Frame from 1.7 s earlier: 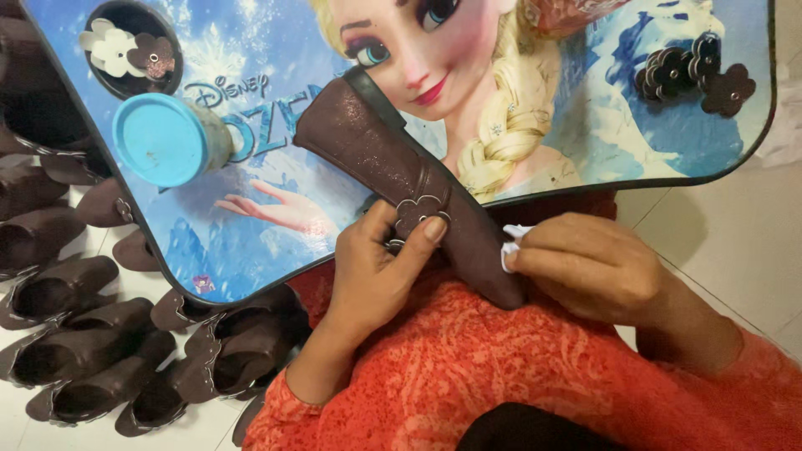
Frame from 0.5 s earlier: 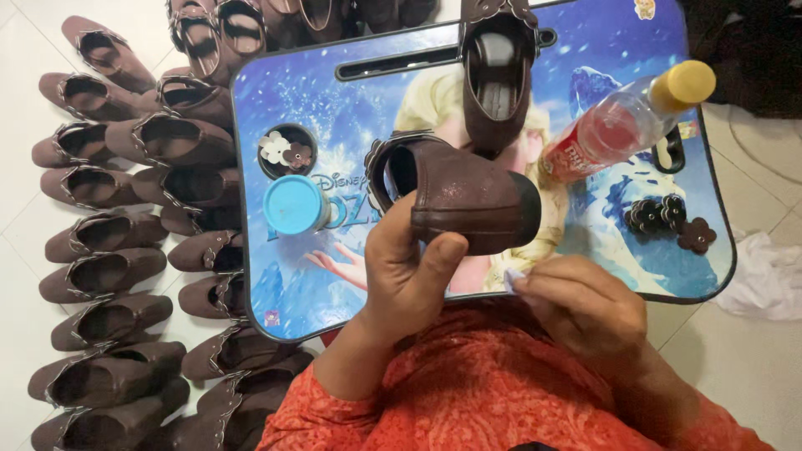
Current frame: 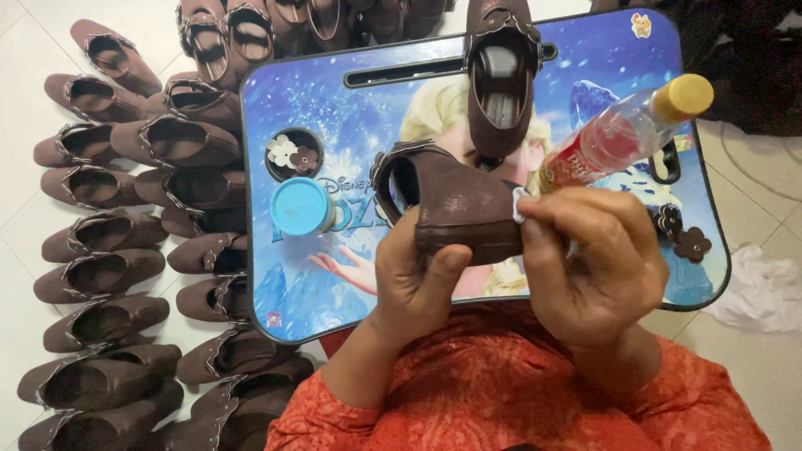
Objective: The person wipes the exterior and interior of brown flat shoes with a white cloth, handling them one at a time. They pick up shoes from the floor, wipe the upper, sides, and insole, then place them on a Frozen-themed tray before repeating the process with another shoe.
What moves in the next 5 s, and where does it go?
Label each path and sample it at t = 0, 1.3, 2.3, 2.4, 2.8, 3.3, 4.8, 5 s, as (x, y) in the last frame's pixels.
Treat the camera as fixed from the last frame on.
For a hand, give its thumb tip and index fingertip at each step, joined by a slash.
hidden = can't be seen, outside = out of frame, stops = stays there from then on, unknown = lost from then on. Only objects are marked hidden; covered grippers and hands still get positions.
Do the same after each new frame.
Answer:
brown flat shoe with flower strap: (451, 204) (440, 216) (363, 266) (361, 265) (361, 265) (356, 265) (408, 202) (416, 171)
small white wiping cloth: (519, 204) (510, 267) (384, 349) (380, 364) (392, 322) (423, 293) (469, 245) (490, 241)
left hand: (456, 248)/(464, 214) (430, 267)/(439, 232) (335, 345)/(347, 338) (336, 345)/(347, 338) (340, 343)/(350, 337) (313, 350)/(331, 342) (431, 322)/(413, 314) (452, 280)/(435, 262)
right hand: (528, 212)/(535, 202) (489, 270)/(501, 273) (386, 360)/(374, 353) (390, 377)/(371, 371) (398, 326)/(388, 322) (420, 271)/(411, 268) (472, 246)/(465, 228) (489, 255)/(488, 218)

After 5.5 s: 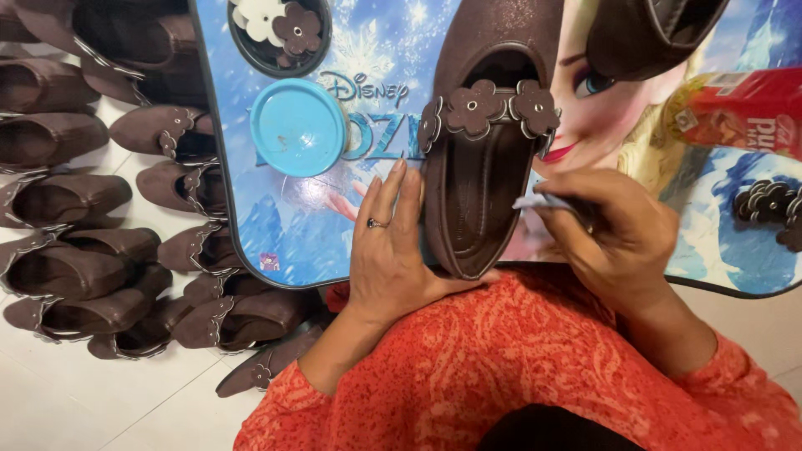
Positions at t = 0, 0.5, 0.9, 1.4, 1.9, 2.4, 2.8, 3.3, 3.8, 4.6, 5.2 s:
brown flat shoe with flower strap: (489, 123) (486, 107) (481, 103) (481, 106) (488, 101) outside outside stops
small white wiping cloth: (541, 202) (438, 248) (459, 257) (557, 112) (569, 223) (591, 212) (606, 205) (597, 219) (588, 202) outside outside
plastic bottle with yellow cap and red label: (746, 110) (746, 110) (746, 110) (746, 110) (746, 110) (746, 110) (746, 110) (746, 110) (746, 110) (746, 110) (775, 125)
left hand: (493, 282)/(405, 174) (480, 271)/(397, 173) (477, 272)/(396, 176) (490, 278)/(439, 173) (492, 265)/(441, 174) (524, 33)/outside (597, 104)/outside (604, 217)/(611, 176) (576, 200)/(578, 182) (616, 178)/(619, 159) (603, 144)/(606, 128)
right hand: (549, 208)/(556, 188) (449, 234)/(437, 208) (469, 268)/(454, 246) (527, 139)/(551, 95) (531, 213)/(552, 192) (572, 215)/(579, 196) (611, 211)/(608, 178) (628, 218)/(630, 187) (580, 220)/(588, 193) outside outside

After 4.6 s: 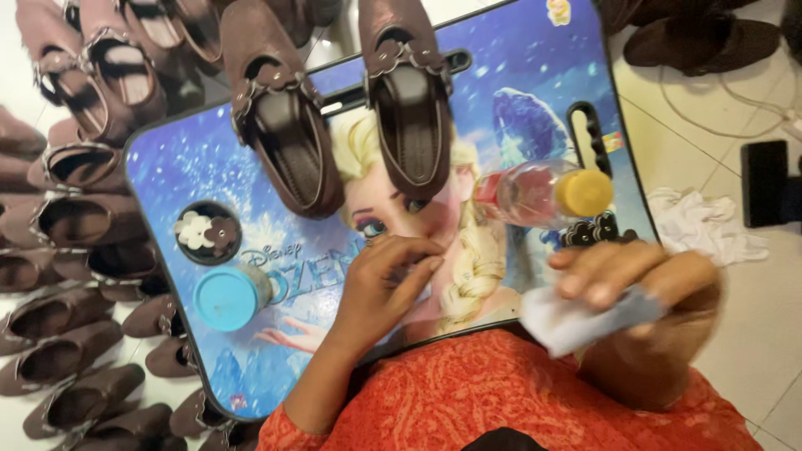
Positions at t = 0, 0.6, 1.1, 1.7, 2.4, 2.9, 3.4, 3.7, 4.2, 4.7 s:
brown flat shoe with flower strap: (407, 88) (407, 88) (407, 88) (423, 188) (366, 251) stops
small white wiping cloth: (583, 319) (582, 194) hidden hidden (575, 215) (384, 264) (399, 237) (430, 168) (427, 184) (429, 187)
plastic bottle with yellow cap and red label: (541, 195) (535, 194) (621, 177) (622, 128) (582, 120) stops
left hand: (436, 265)/(435, 252) (415, 248)/(413, 238) (443, 211)/(397, 151) (369, 281)/(345, 237) (301, 325)/(309, 293) stops
right hand: (638, 324)/(642, 295) (584, 221)/(595, 187) (717, 151)/(715, 145) (687, 120)/(684, 109) (534, 201)/(539, 177) (405, 271)/(387, 255) (418, 255)/(396, 239) (446, 192)/(428, 173) (446, 202)/(426, 185) (446, 207)/(427, 185)

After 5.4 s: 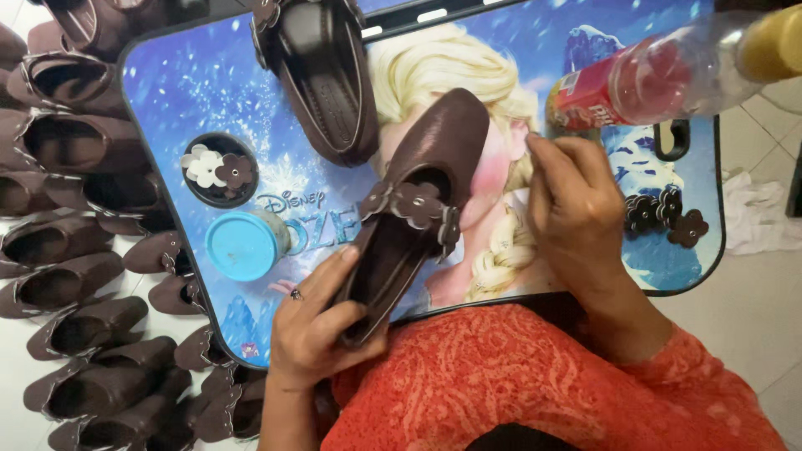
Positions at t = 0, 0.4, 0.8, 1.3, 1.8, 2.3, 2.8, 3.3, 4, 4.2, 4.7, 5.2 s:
brown flat shoe with flower strap: (414, 213) (399, 203) (398, 201) (399, 202) (439, 218) (448, 258) (436, 257) (430, 263) (440, 263) (449, 257) stops
small white wiping cloth: (533, 138) (508, 151) (501, 176) (491, 182) (531, 166) (529, 192) (452, 234) (466, 219) (518, 249) (504, 236) (492, 220) (483, 208)
left hand: (377, 315)/(341, 293) (363, 298)/(315, 242) (368, 292)/(322, 243) (385, 301)/(324, 238) (385, 296)/(365, 262) (390, 309)/(388, 323) (384, 310)/(366, 330) (373, 295)/(362, 296) (380, 229)/(383, 195) (396, 220)/(401, 186) (389, 220)/(397, 183) (382, 222)/(396, 184)
right hand: (537, 162)/(530, 138) (517, 161)/(513, 143) (503, 172)/(496, 152) (498, 172)/(485, 166) (549, 172)/(532, 166) (544, 204)/(527, 196) (472, 247)/(454, 236) (456, 220)/(434, 213) (513, 236)/(507, 209) (509, 234)/(493, 207) (484, 236)/(464, 212) (474, 223)/(466, 200)

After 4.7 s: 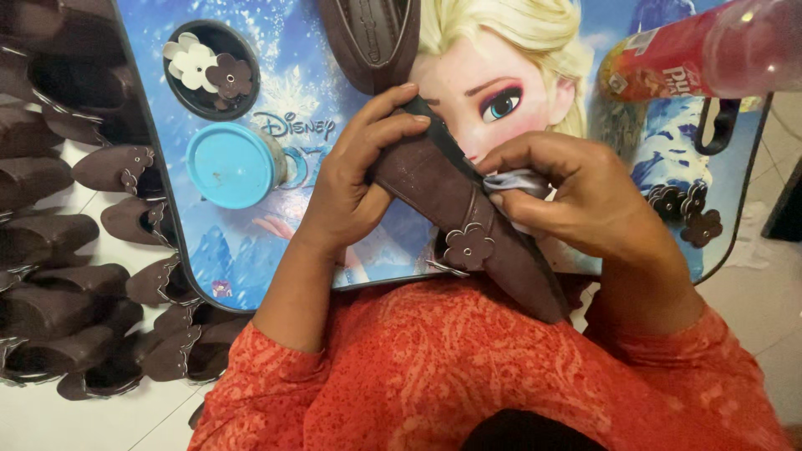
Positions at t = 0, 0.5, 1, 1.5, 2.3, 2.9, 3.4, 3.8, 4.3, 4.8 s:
brown flat shoe with flower strap: (466, 213) (468, 213) (469, 212) (470, 213) (467, 211) (469, 208) (468, 211) (470, 210) (484, 208) (483, 221)
small white wiping cloth: (516, 184) (509, 169) (515, 178) (530, 151) (482, 139) (482, 137) (483, 113) (502, 144) (512, 150) (547, 226)
left hand: (400, 167)/(422, 123) (393, 168)/(422, 123) (388, 169)/(423, 123) (389, 170)/(422, 122) (388, 170)/(424, 121) (403, 169)/(398, 87) (400, 168)/(395, 87) (404, 166)/(388, 89) (401, 165)/(411, 110) (407, 160)/(432, 122)
right hand: (504, 201)/(487, 171) (495, 185)/(492, 157) (504, 194)/(494, 166) (516, 165)/(516, 134) (466, 155)/(461, 109) (465, 155)/(458, 99) (461, 94)/(474, 65) (489, 151)/(486, 133) (491, 159)/(486, 141) (529, 233)/(526, 214)

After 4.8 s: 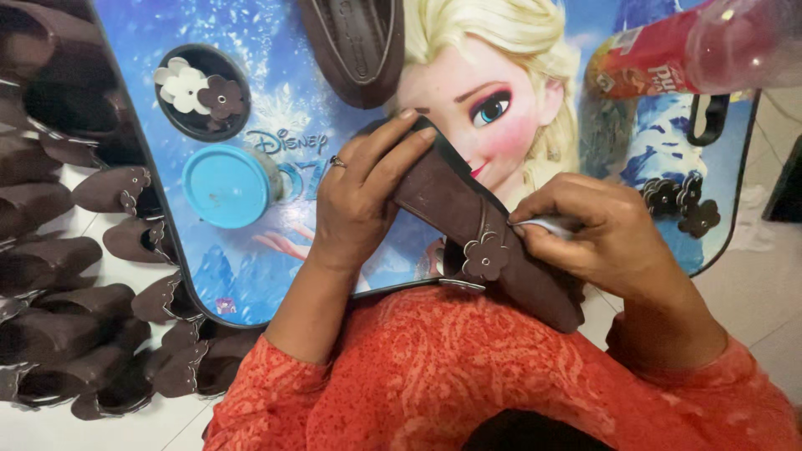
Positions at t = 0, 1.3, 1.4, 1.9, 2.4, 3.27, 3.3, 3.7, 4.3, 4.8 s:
brown flat shoe with flower strap: (353, 45) (353, 45) (353, 45) (353, 45) (353, 45) (353, 45) (353, 45) (353, 45) (353, 45) outside
brown flat shoe with flower strap: (482, 225) (498, 231) (495, 231) (489, 227) (487, 229) (514, 191) (504, 191) (526, 80) outside outside
small white wiping cloth: (546, 225) (623, 301) (594, 286) (563, 248) (589, 297) (603, 270) (597, 266) (597, 247) (601, 240) (600, 240)
left hand: (404, 168)/(426, 131) (474, 230)/(496, 226) (471, 233)/(491, 228) (476, 236)/(495, 230) (473, 236)/(490, 231) (406, 198)/(418, 162) (396, 200)/(404, 164) (448, 135)/(446, 127) outside/(459, 18) outside
right hand: (529, 233)/(524, 215) (594, 305)/(594, 291) (574, 291)/(574, 274) (544, 257)/(540, 231) (564, 309)/(566, 275) (584, 273)/(589, 239) (581, 270)/(585, 237) (580, 251)/(582, 214) (584, 243)/(584, 211) (582, 243)/(579, 213)

